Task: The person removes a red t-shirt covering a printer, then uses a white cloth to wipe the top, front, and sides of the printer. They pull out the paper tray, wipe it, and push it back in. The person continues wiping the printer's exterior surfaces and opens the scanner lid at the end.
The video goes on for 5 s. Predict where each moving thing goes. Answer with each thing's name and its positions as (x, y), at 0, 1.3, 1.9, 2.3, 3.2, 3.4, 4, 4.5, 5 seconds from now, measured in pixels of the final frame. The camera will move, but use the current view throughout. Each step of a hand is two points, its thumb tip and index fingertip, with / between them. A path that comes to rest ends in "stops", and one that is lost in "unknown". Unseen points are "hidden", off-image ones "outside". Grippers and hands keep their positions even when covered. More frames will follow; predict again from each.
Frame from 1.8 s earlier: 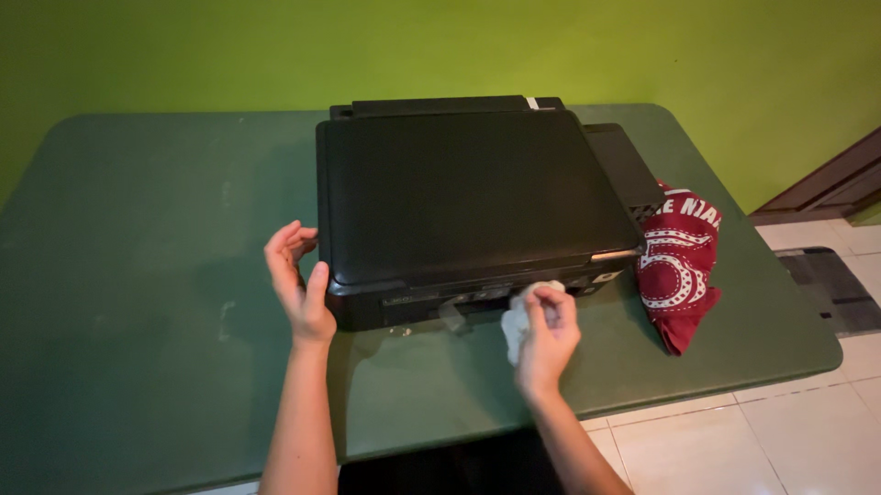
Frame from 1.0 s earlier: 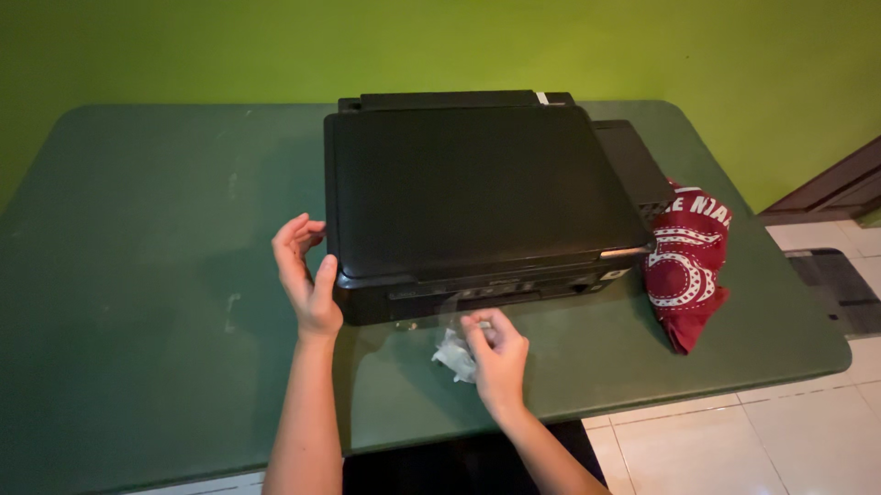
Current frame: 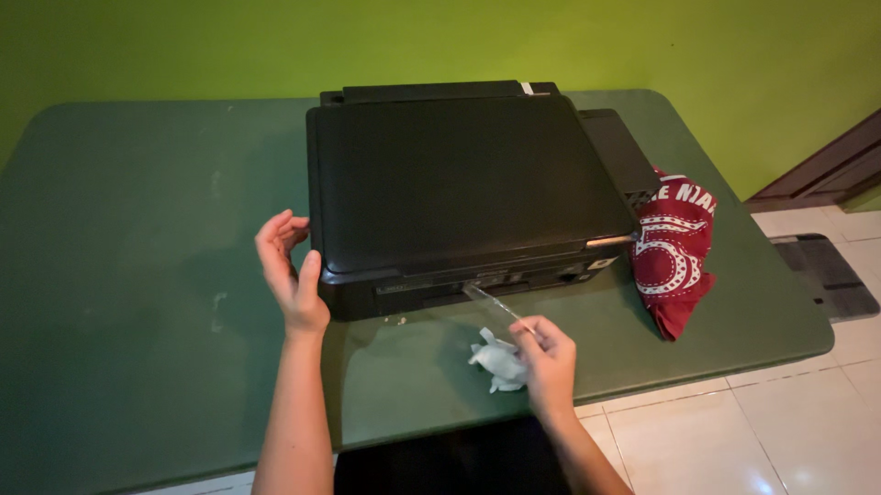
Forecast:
white cloth: (498, 362) (546, 362) (568, 365) (589, 363) (646, 368) (655, 369) (682, 375) (700, 378) (732, 384)
clear plastic film strip: (497, 304) (534, 301) (552, 303) (575, 304) (621, 315) (631, 315) (665, 318) (688, 321) (717, 326)
right hand: (519, 330)/(513, 330) (576, 328)/(569, 329) (609, 330)/(600, 330) (636, 334)/(628, 332) (700, 351)/(692, 346) (710, 354)/(703, 349) (745, 360)/(738, 354) (769, 366)/(761, 359) (805, 378)/(794, 373)

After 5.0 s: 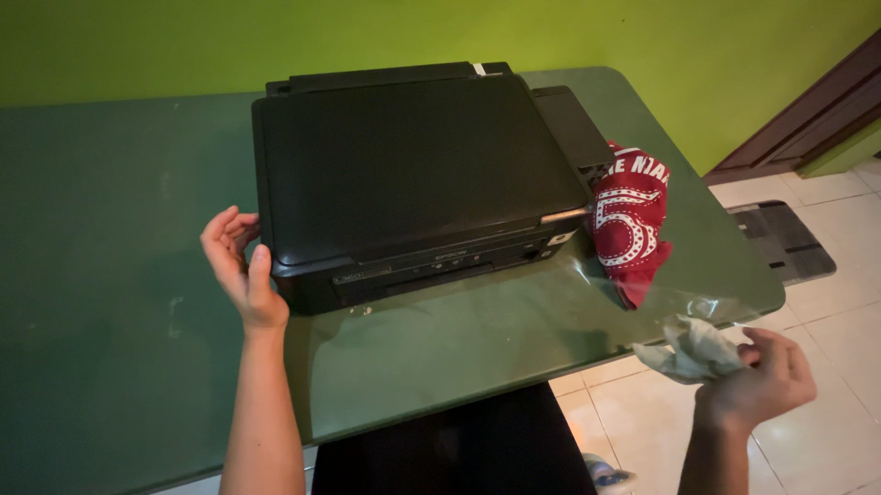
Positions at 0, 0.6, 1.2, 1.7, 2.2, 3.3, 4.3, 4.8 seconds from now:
white cloth: (692, 352) (773, 289) (722, 274) (680, 251) (579, 307) (532, 269) (461, 292) (447, 289)
clear plastic film strip: (677, 297) (752, 286) (702, 248) (680, 280) stops
right hand: (758, 340)/(749, 336) (839, 264)/(835, 263) (710, 201)/(718, 214) (723, 241)/(696, 219) (597, 272)/(604, 262) (542, 261)/(544, 249) (477, 282)/(480, 275) (454, 272)/(459, 267)

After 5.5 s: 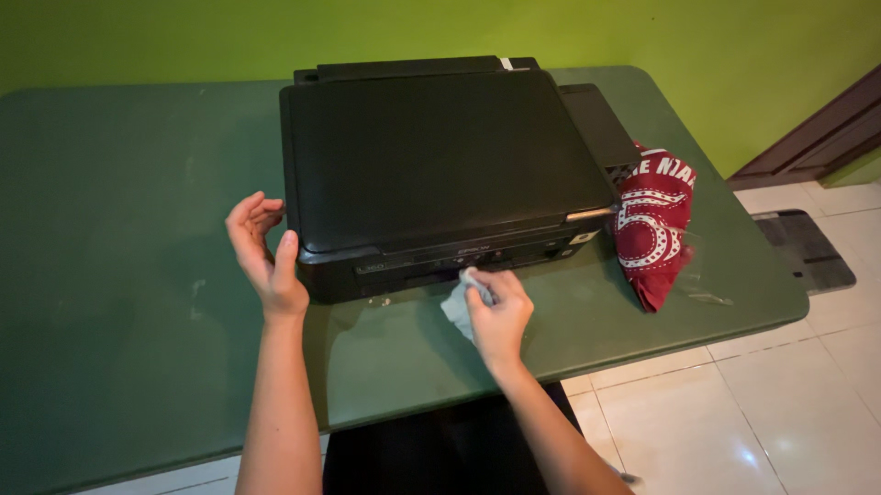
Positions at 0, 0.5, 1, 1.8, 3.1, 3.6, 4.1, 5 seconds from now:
white cloth: (461, 302) (467, 307) (482, 297) (362, 290) (348, 329) (460, 328) (597, 219) (539, 271)
right hand: (476, 285)/(478, 271) (476, 294)/(479, 264) (496, 275)/(506, 267) (364, 297)/(370, 283) (348, 316)/(342, 305) (482, 339)/(465, 321) (576, 245)/(605, 213) (538, 276)/(544, 260)

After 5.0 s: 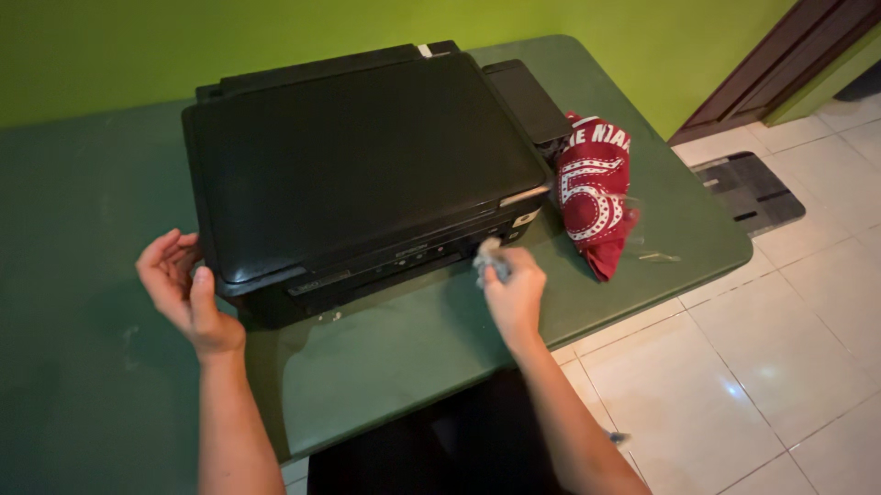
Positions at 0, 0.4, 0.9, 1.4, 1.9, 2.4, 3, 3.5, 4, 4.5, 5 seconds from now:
white cloth: (489, 261) (429, 287) hidden hidden hidden hidden (467, 374) (541, 337) (424, 332) (411, 328) (426, 370)
black printer paper tray: (412, 269) (412, 269) (410, 277) (409, 279) (415, 310) (420, 327) stops
right hand: (489, 266)/(492, 250) (445, 289)/(437, 281) (414, 287)/(414, 270) (413, 284)/(420, 282) (429, 348)/(435, 333) (443, 385)/(444, 360) (444, 356)/(434, 327) (525, 306)/(512, 317) (434, 346)/(420, 333) (431, 343)/(419, 327) (441, 368)/(421, 371)

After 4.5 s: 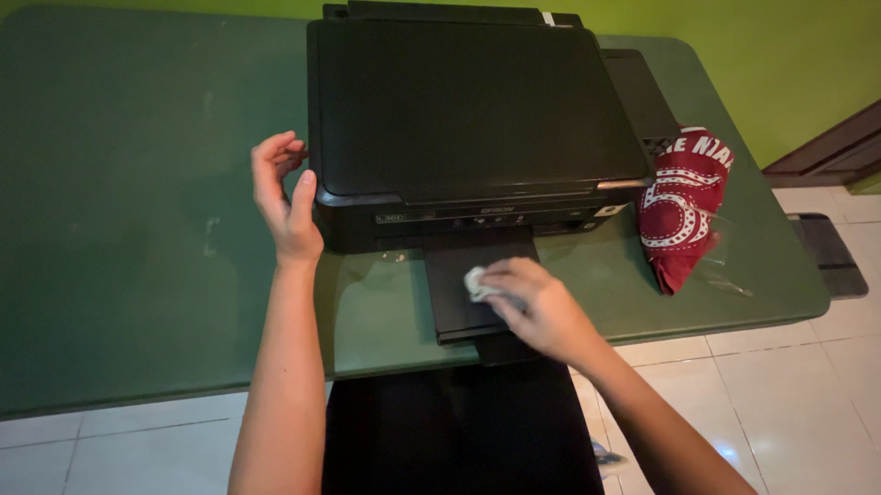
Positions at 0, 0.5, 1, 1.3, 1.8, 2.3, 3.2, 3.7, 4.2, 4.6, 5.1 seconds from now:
white cloth: (479, 283) (484, 326) (479, 330) (531, 325) (496, 244) (450, 242) (393, 250) (441, 252) (548, 258) (557, 251) (551, 245)
right hand: (495, 302)/(486, 284) (500, 328)/(480, 325) (518, 342)/(481, 343) (562, 329)/(536, 325) (503, 283)/(504, 247) (444, 276)/(430, 236) (406, 272)/(383, 242) (462, 263)/(443, 237) (556, 253)/(561, 235) (575, 251)/(566, 238) (567, 248)/(561, 225)

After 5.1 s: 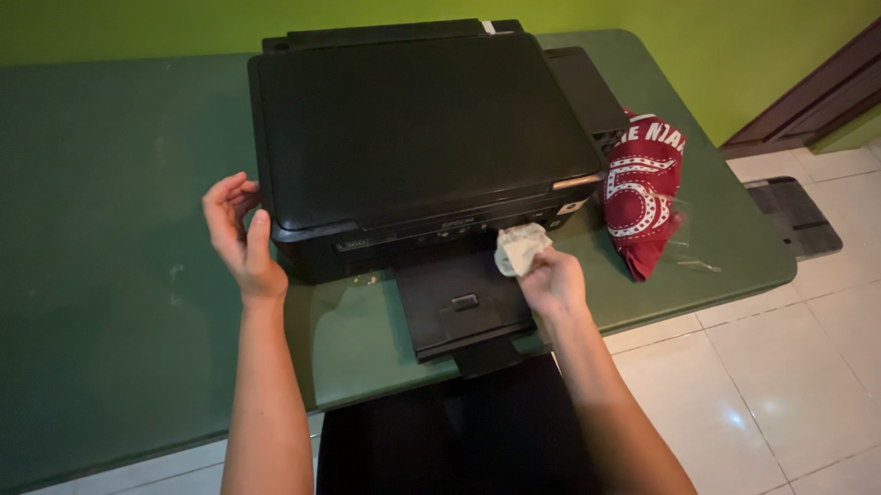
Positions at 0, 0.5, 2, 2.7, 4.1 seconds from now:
white cloth: (522, 249) (445, 280) (463, 309) (452, 356) (496, 337)
right hand: (537, 250)/(529, 228) (467, 271)/(447, 260) (491, 338)/(464, 310) (483, 369)/(462, 369) (527, 336)/(506, 312)

